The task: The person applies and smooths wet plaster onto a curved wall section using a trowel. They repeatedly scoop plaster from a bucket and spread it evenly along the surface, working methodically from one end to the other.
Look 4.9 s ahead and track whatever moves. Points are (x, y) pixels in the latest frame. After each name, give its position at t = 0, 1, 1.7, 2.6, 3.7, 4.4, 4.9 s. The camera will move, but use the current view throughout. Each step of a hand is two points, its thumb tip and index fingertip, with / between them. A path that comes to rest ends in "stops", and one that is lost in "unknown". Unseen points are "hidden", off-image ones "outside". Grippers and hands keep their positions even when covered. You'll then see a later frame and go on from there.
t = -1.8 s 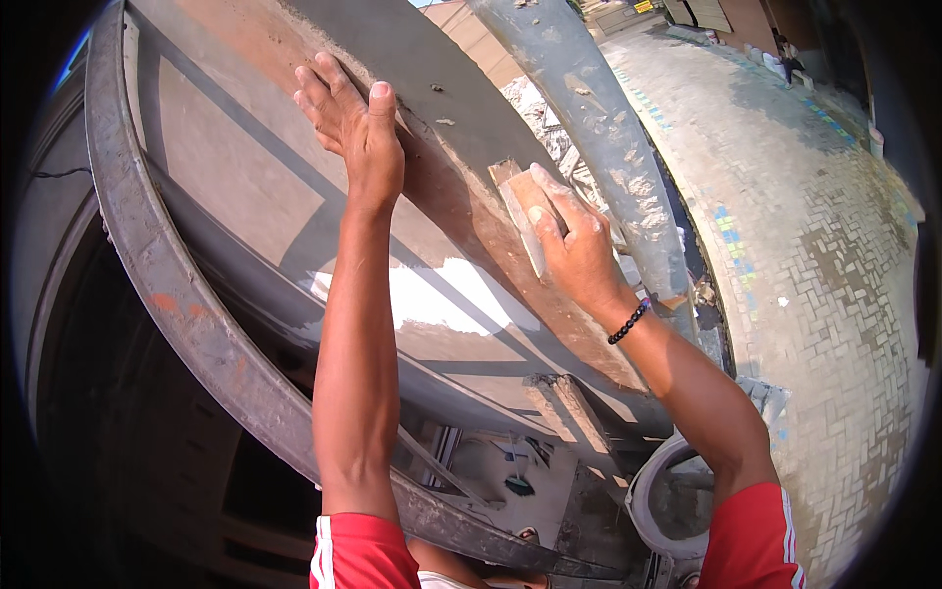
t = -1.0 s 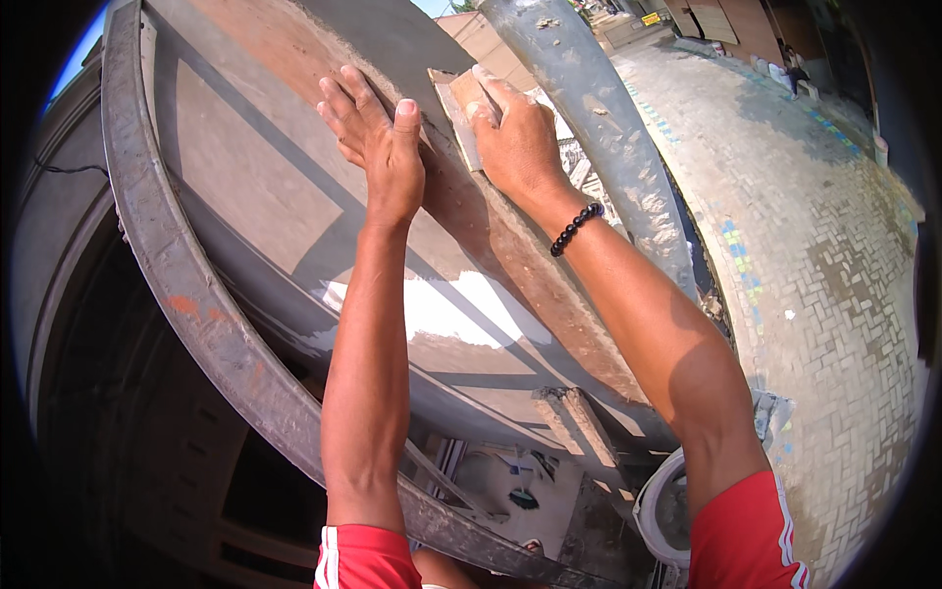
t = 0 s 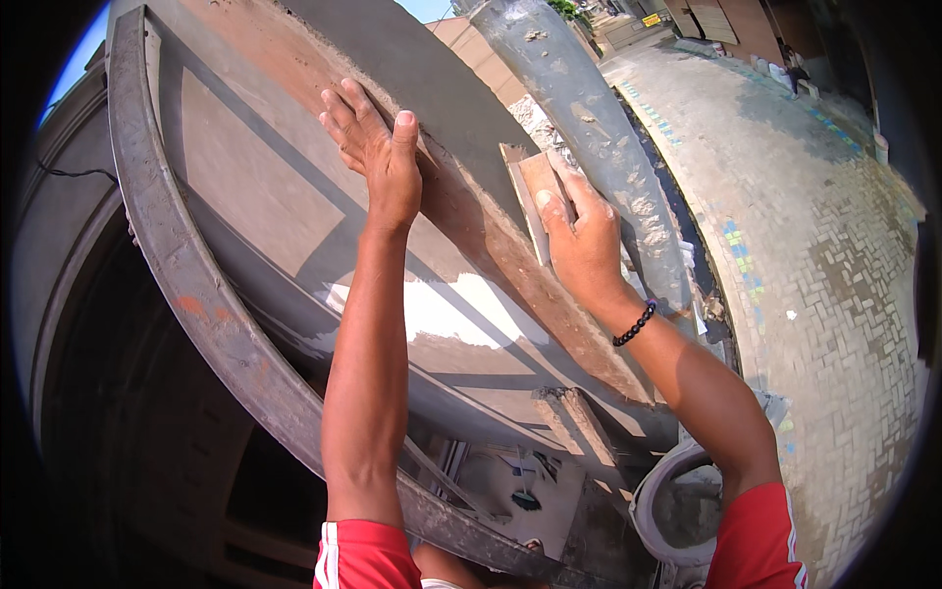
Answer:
small wooden plastering float: (534, 191) (480, 113) (543, 234) (603, 320) (577, 271) (568, 257) (573, 233)
right hand: (550, 198)/(553, 160) (497, 116)/(499, 81) (564, 241)/(561, 200) (608, 328)/(618, 298) (586, 275)/(594, 241) (582, 267)/(594, 235) (581, 239)/(590, 211)

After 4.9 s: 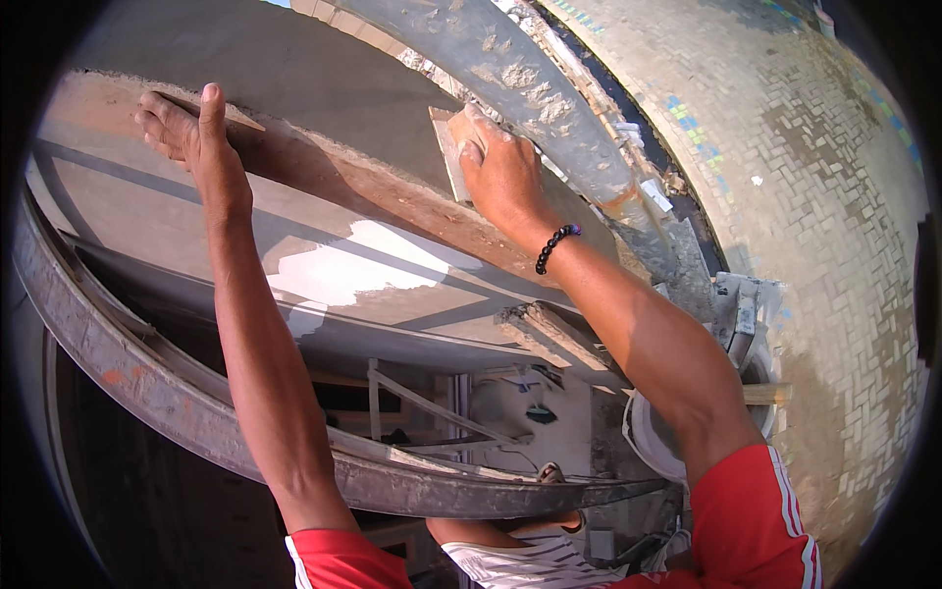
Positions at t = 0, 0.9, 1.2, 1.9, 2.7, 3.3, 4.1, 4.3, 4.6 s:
small wooden plastering float: (458, 144) (438, 147) (477, 195) (418, 175) (846, 372) (832, 433) (826, 429) (831, 427) (775, 445)
right hand: (468, 148)/(472, 114) (462, 160)/(467, 119) (493, 199)/(491, 150) (448, 180)/(433, 127) (852, 382)/(860, 340) (836, 437)/(846, 412) (829, 432)/(838, 414) (836, 437)/(849, 412) (789, 440)/(784, 415)

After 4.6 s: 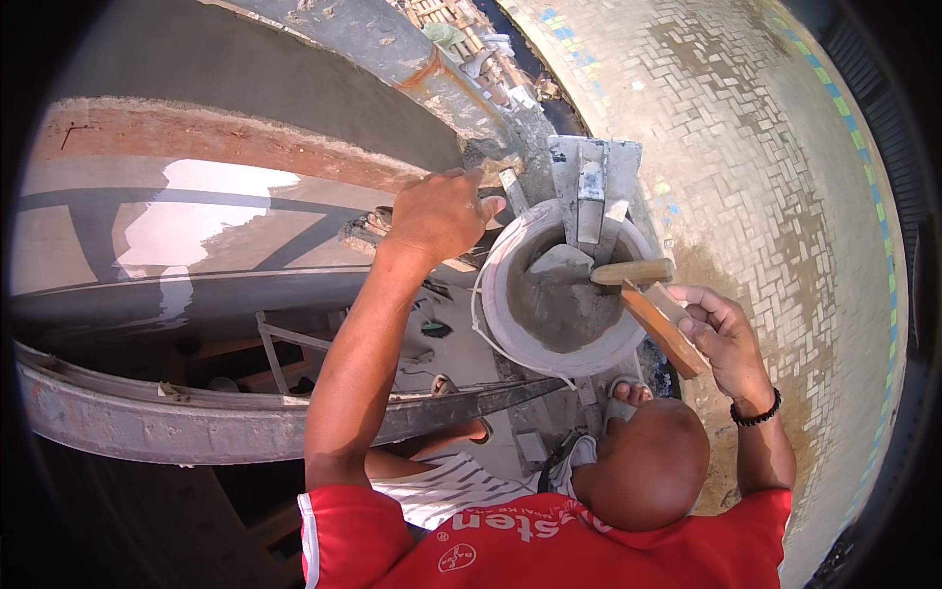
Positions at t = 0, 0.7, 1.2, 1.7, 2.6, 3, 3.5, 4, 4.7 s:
small wooden plastering float: (664, 328) (561, 321) (562, 321) (582, 288) (145, 59) (128, 115) (123, 59) (113, 71) (113, 58)
left hand: (495, 206)/(468, 177) (502, 333)/(473, 295) (503, 334)/(473, 297) (354, 263)/(293, 243) unknown
right hand: (680, 322)/(669, 294) (563, 309)/(562, 315) (563, 304)/(557, 308) (598, 267)/(570, 260) (151, 52)/(162, 17) (144, 98)/(128, 54) (125, 59)/(132, 21) unknown

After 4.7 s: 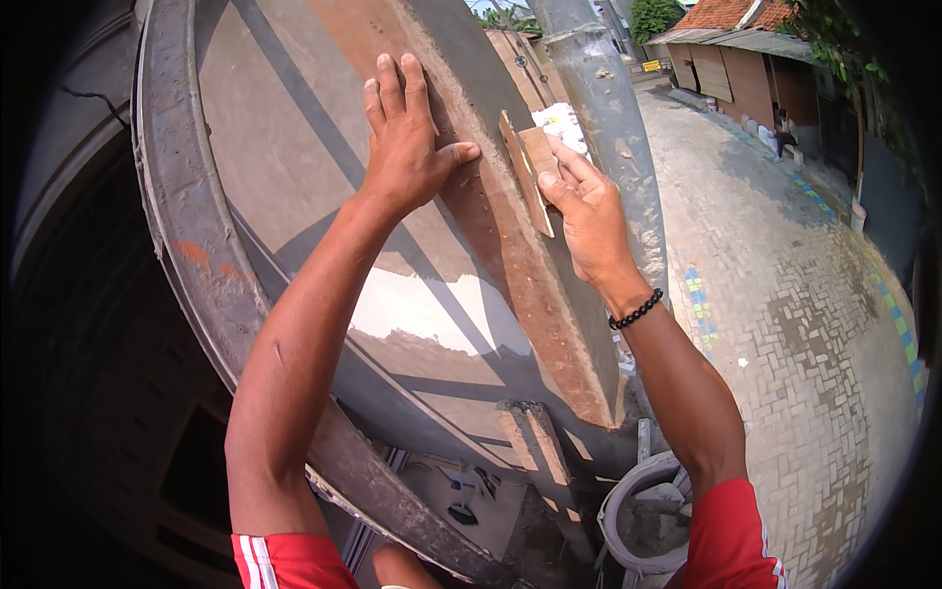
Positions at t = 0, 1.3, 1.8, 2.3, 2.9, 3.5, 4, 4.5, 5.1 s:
small wooden plastering float: (530, 169) (564, 196) (520, 155) (498, 106) (492, 93) (519, 130) (539, 159) (464, 142) (482, 160)
right hand: (545, 176)/(542, 141) (574, 196)/(579, 181) (543, 149)/(549, 143) (507, 99)/(525, 112) (506, 90)/(526, 95) (526, 129)/(547, 130) (546, 155)/(569, 159) (489, 156)/(522, 134) (506, 164)/(531, 147)

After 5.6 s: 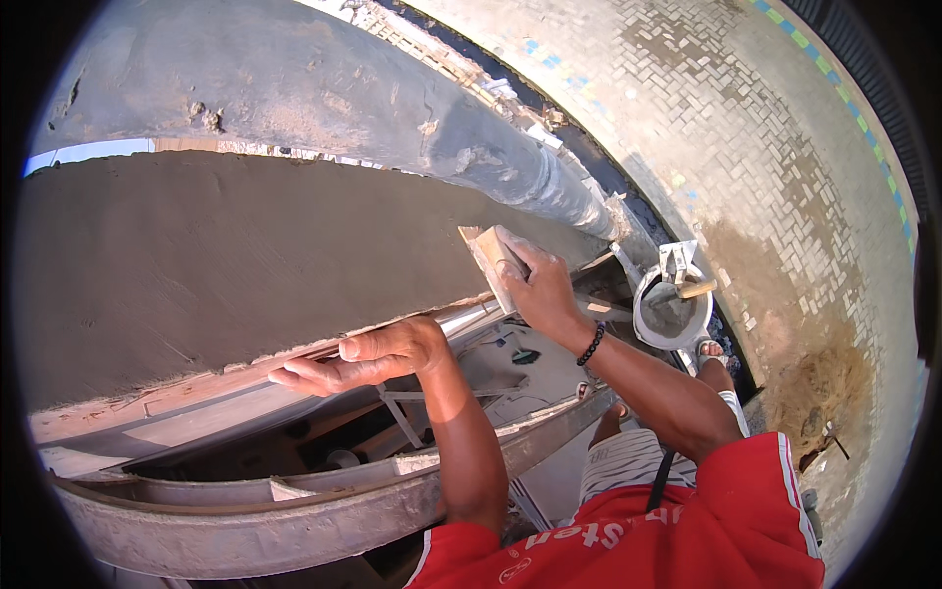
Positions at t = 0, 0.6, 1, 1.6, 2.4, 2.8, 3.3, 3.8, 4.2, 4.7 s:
small wooden plastering float: (490, 262) (485, 258) (494, 270) (481, 273) (522, 258) (530, 269) (480, 237) (513, 269) (500, 248) (472, 227)
right hand: (502, 272)/(497, 233) (501, 265)/(494, 229) (507, 277)/(500, 235) (512, 279)/(506, 242) (531, 267)/(529, 238) (535, 273)/(533, 245) (497, 242)/(497, 212) (523, 277)/(522, 243) (516, 253)/(509, 221) (496, 237)/(492, 211)

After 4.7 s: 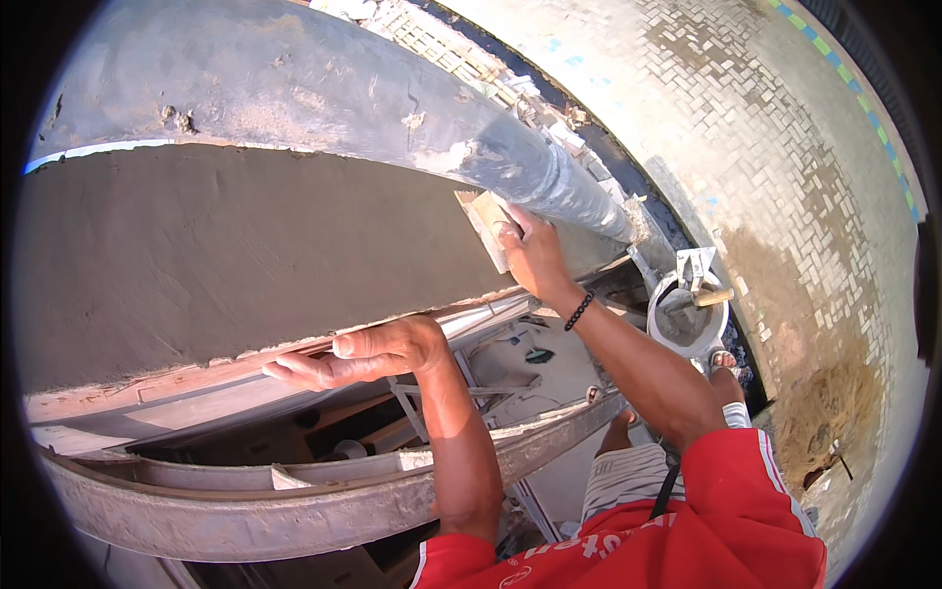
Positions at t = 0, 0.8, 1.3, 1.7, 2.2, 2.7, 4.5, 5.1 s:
small wooden plastering float: (484, 224) (633, 314) (671, 339) (696, 332) (676, 355) (676, 387) (595, 290) (539, 277)
left hand: (338, 348)/(273, 354) (360, 358)/(278, 370) (348, 536)/(317, 506) (328, 523)/(319, 477) (342, 509)/(333, 468) (361, 486)/(357, 458) (361, 332)/(200, 374) (356, 351)/(194, 397)
right hand: (509, 235)/(506, 208) (639, 323)/(641, 298) (681, 343)/(675, 321) (707, 331)/(696, 310) (688, 349)/(675, 325) (702, 377)/(672, 356) (591, 288)/(591, 279) (536, 265)/(548, 255)

